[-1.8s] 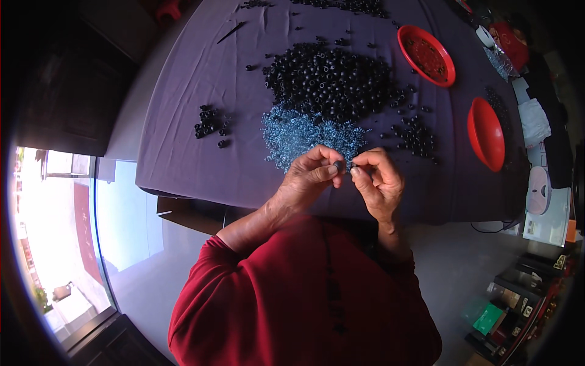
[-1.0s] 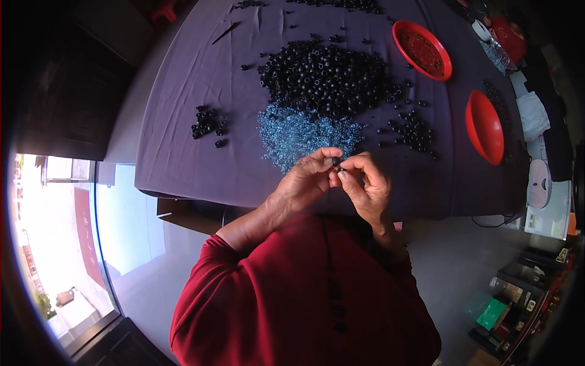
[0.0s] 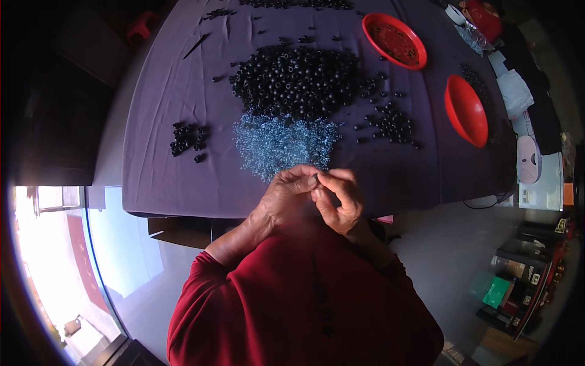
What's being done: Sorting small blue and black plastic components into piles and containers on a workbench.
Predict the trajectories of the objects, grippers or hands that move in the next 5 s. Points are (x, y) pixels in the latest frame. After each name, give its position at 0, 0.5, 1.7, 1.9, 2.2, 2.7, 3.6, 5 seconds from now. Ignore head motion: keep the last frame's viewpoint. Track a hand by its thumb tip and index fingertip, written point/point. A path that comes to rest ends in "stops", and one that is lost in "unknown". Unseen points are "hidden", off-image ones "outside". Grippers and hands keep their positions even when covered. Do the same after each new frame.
small black plastic insert: hidden hidden hidden hidden hidden hidden (314, 171) (330, 171)
right hand: (319, 188)/(321, 175) (321, 189)/(328, 179) (322, 190)/(327, 181) (339, 191)/(343, 186) (362, 131)/(361, 131) (346, 124)/(345, 121) (320, 170)/(318, 166) (333, 173)/(334, 165)

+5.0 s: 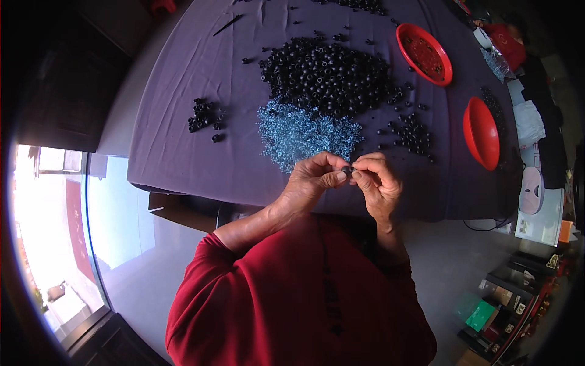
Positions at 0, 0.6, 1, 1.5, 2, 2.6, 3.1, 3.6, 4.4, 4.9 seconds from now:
black plastic cap: (346, 171) (345, 170) (344, 173) (308, 161) (256, 118) (213, 84) stops
black plastic cap: (247, 60) (247, 60) (247, 60) (247, 60) (247, 60) (286, 102) (327, 151) (339, 169) (341, 171) (336, 174)
small translucent blue piece: hidden hidden hidden hidden hidden (357, 153) (366, 155) (370, 154) (354, 174) hidden
left hand: (342, 174)/(345, 167) (340, 172)/(343, 167) (338, 177)/(340, 174) (304, 160)/(305, 158) (205, 106)/(203, 100) (240, 62)/(239, 61) (323, 151)/(325, 144) (336, 171)/(339, 164) (338, 176)/(341, 167) (332, 179)/(334, 171)
right hand: (354, 173)/(357, 165) (348, 176)/(352, 164) (339, 175)/(349, 169) (335, 170)/(344, 156) (352, 160)/(354, 153) (362, 156)/(361, 148) (369, 155)/(367, 149) (375, 153)/(372, 150) (357, 176)/(362, 169) (343, 179)/(343, 174)

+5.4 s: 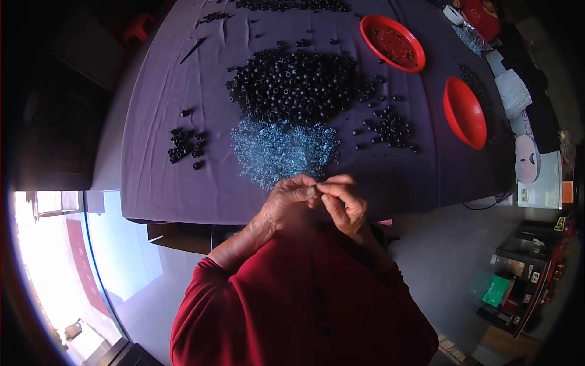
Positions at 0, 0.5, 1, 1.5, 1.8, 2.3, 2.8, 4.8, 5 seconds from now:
black plastic cap: (316, 188) (314, 198) (311, 207) (314, 207) (313, 205) (314, 204) (312, 187) (320, 187) (321, 186)
left hand: (311, 190)/(315, 186) (311, 214)/(315, 209) (312, 211)/(315, 205) (313, 208)/(315, 204) (313, 206)/(315, 202) (313, 205)/(315, 201) (315, 185)/(316, 180) (315, 190)/(317, 185) (317, 187)/(319, 184)
right hand: (329, 191)/(326, 182) (351, 119)/(350, 112) (350, 116)/(349, 111) (342, 113)/(343, 107) (367, 121)/(367, 117) (341, 112)/(341, 107) (354, 137)/(350, 133) (316, 188)/(321, 181) (318, 185)/(323, 179)

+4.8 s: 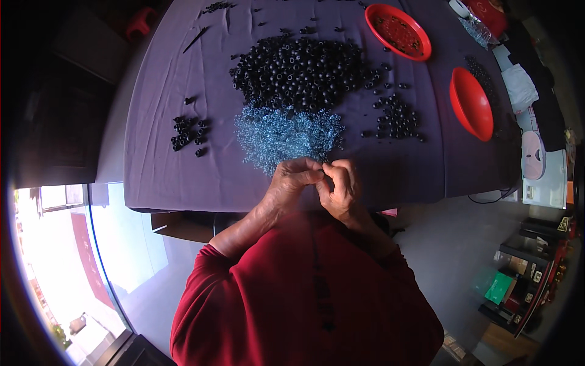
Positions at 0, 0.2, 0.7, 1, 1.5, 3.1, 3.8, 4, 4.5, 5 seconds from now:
black plastic cap: (324, 171) (325, 170) hidden hidden hidden (200, 152) stops
small translucent blue piece: hidden hidden hidden hidden hidden (346, 169) (341, 151) (322, 169) hidden hidden
left hand: (319, 175)/(321, 170) (321, 173)/(323, 170) (249, 153)/(245, 147) (212, 150)/(207, 140) (237, 88)/(239, 81) (306, 160)/(305, 166) (301, 174)/(309, 167) (308, 174)/(314, 169) (317, 191)/(317, 187) (309, 197)/(311, 194)
right hand: (320, 173)/(325, 166) (322, 170)/(327, 164) (364, 138)/(369, 125) (362, 134)/(366, 127) (363, 135)/(366, 127) (347, 174)/(350, 168) (343, 153)/(346, 151) (328, 172)/(330, 168) (320, 194)/(328, 185) (360, 95)/(364, 91)

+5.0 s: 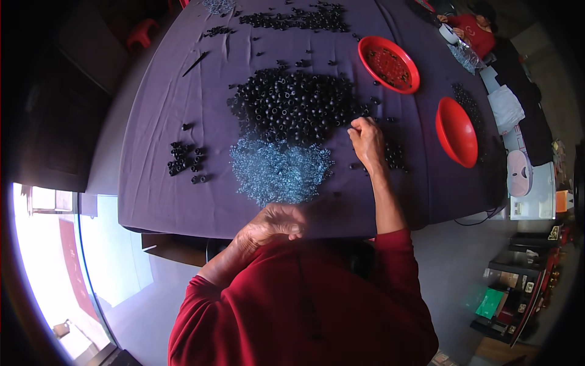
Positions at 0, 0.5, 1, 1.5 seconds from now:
small black plastic insert: hidden (344, 129) (336, 175) (321, 191)
left hand: (300, 228)/(302, 225) (301, 227)/(303, 224) (305, 197)/(309, 193) (311, 197)/(314, 191)
right hand: (349, 129)/(354, 125) (344, 131)/(350, 130) (335, 178)/(340, 174) (325, 193)/(326, 188)

